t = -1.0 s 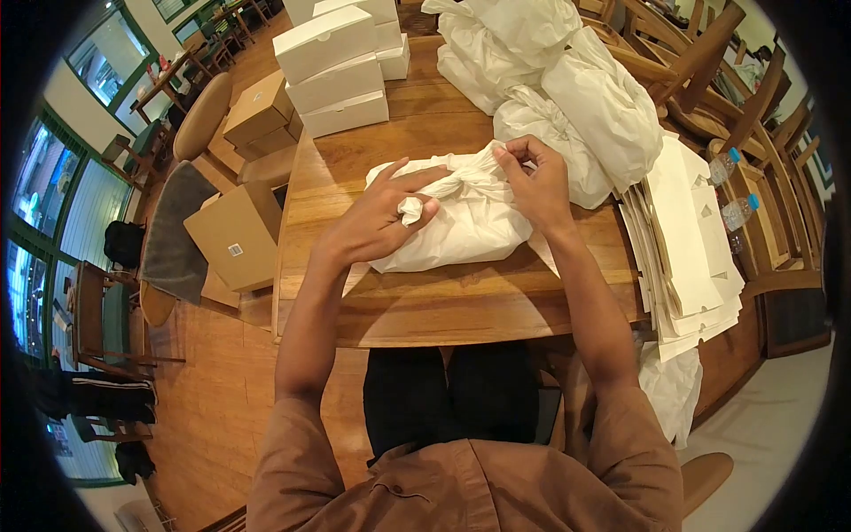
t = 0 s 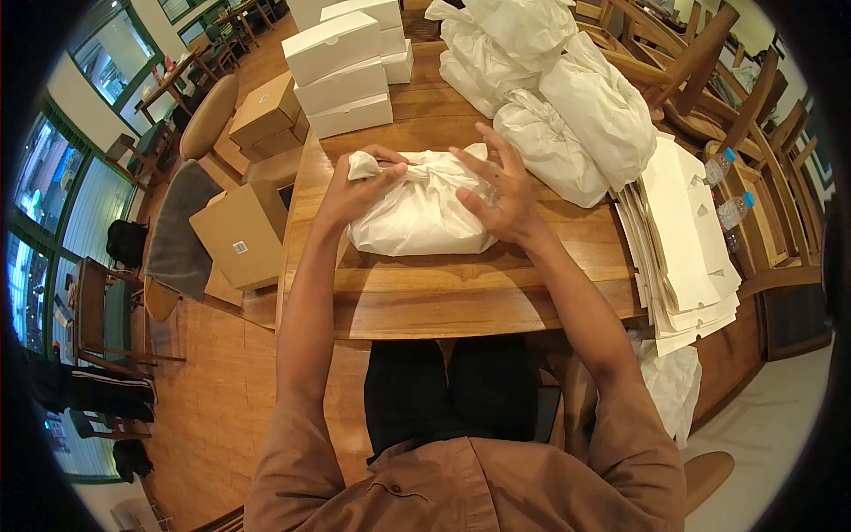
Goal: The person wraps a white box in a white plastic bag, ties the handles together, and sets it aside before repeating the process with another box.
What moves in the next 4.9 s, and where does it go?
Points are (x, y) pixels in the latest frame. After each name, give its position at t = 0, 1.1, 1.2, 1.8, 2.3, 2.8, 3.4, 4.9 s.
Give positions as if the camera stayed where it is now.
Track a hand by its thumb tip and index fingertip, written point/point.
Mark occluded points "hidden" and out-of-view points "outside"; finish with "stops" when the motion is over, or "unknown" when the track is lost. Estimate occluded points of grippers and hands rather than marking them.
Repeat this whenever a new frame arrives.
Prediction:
box wrapped in a tied white plastic bag: (423, 206) (432, 180) (476, 139) (629, 57) (618, 68) (625, 72) (640, 61) (632, 56)
left hand: (408, 168)/(404, 151) (325, 133)/(359, 139) (340, 133)/(365, 143) (368, 143)/(374, 151) (370, 146)/(376, 150) (373, 144)/(369, 141) (377, 149)/(372, 140) (383, 152)/(376, 143)
right hand: (458, 187)/(456, 149) (474, 227)/(492, 142) (517, 195)/(562, 117) (651, 86)/(676, 64) (634, 113)/(666, 80) (628, 124)/(685, 78) (674, 76)/(689, 76) (649, 93)/(688, 90)

